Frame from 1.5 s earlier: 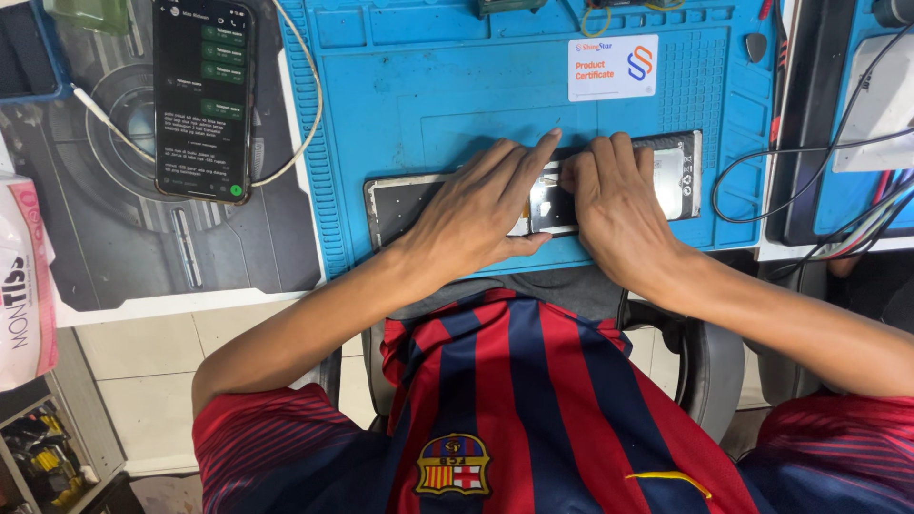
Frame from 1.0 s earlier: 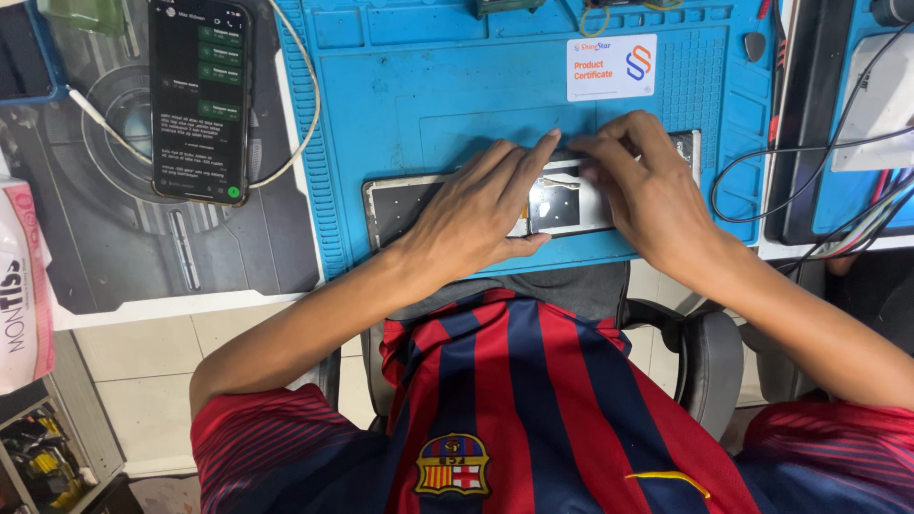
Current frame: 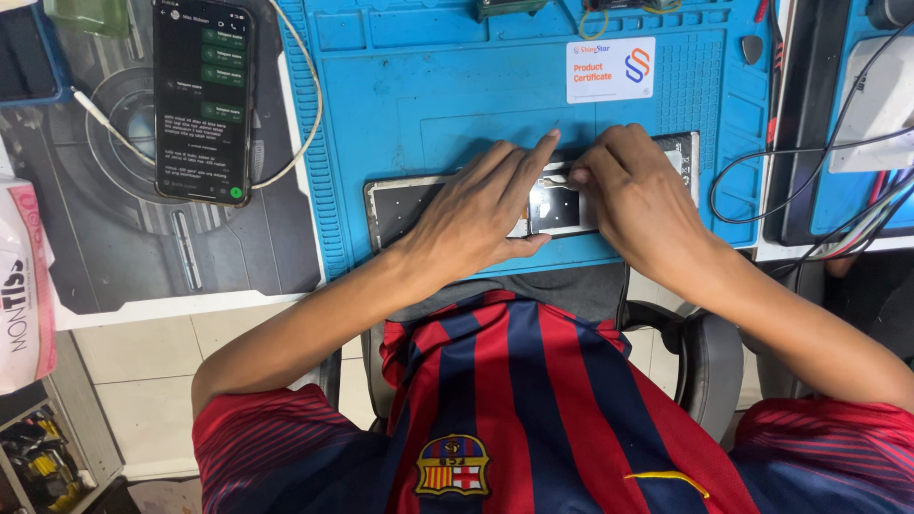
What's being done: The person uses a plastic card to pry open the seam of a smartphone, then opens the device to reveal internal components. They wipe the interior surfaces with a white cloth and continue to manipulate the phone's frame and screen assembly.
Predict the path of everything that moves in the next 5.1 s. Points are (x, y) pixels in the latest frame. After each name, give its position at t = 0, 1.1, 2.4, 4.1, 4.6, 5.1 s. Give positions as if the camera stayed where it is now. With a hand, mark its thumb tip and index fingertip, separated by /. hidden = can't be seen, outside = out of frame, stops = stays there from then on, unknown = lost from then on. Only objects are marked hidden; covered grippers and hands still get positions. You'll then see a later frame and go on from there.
left hand: (546, 243)/(552, 130) (545, 243)/(551, 131) (486, 182)/(464, 167) (52, 282)/outside unknown
right hand: (585, 185)/(583, 173) (567, 193)/(573, 187) (581, 177)/(580, 155) (584, 58)/(564, 55) (247, 179)/(205, 168) (692, 47)/(691, 15)

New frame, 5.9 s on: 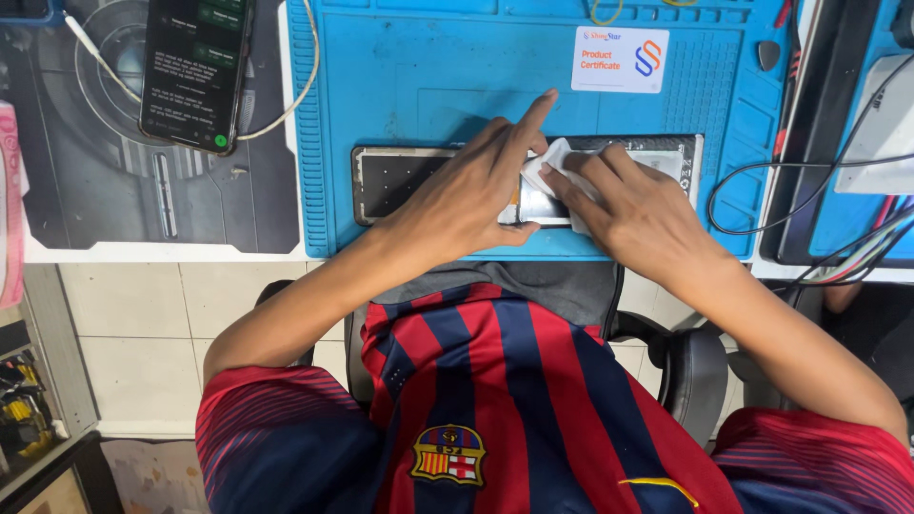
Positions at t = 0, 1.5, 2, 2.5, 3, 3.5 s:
white tissue: (560, 171) (615, 155) (564, 157) (577, 152) (659, 152) (741, 152)
left hand: (534, 229)/(547, 90) (532, 228)/(545, 82) (533, 226)/(541, 77) (540, 231)/(538, 64) (541, 233)/(540, 65) (493, 233)/(443, 50)
right hand: (588, 207)/(547, 163) (624, 198)/(597, 155) (578, 201)/(554, 157) (587, 189)/(566, 148) (688, 151)/(659, 132) (744, 119)/(720, 106)

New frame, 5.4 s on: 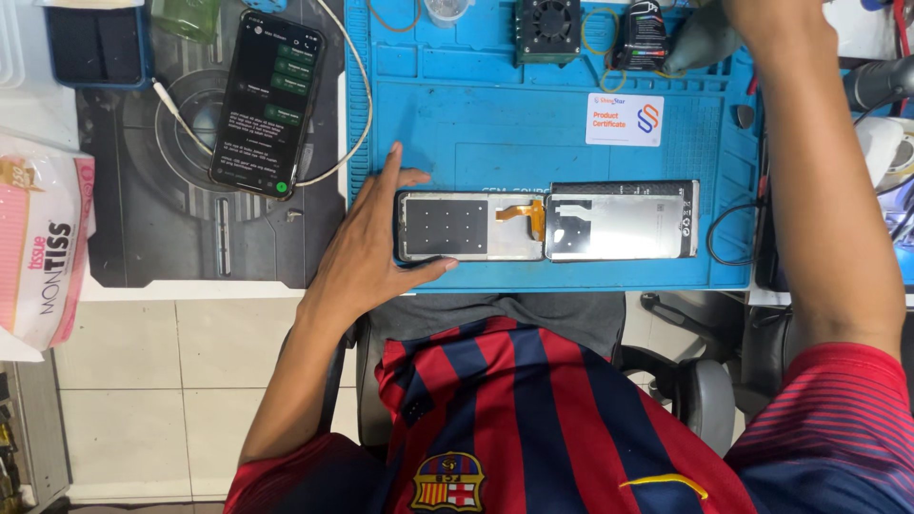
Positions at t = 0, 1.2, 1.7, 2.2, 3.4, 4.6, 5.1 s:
white tissue: hidden (759, 98) (789, 151) (644, 214) (611, 212) (636, 218) (645, 220)
left hand: (453, 265)/(387, 140) (460, 277)/(388, 137) (551, 230)/(521, 118) (560, 266)/(582, 149) (560, 255)/(566, 133) stops

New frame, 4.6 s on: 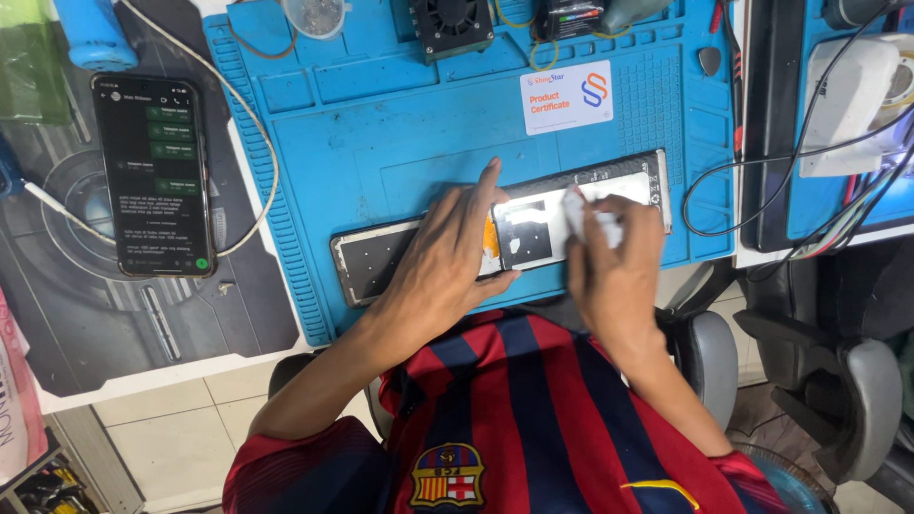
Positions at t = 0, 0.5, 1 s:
white tissue: (593, 221) (604, 220) (616, 218)
right hand: (580, 240)/(582, 198) (594, 239)/(590, 194) (609, 232)/(598, 191)

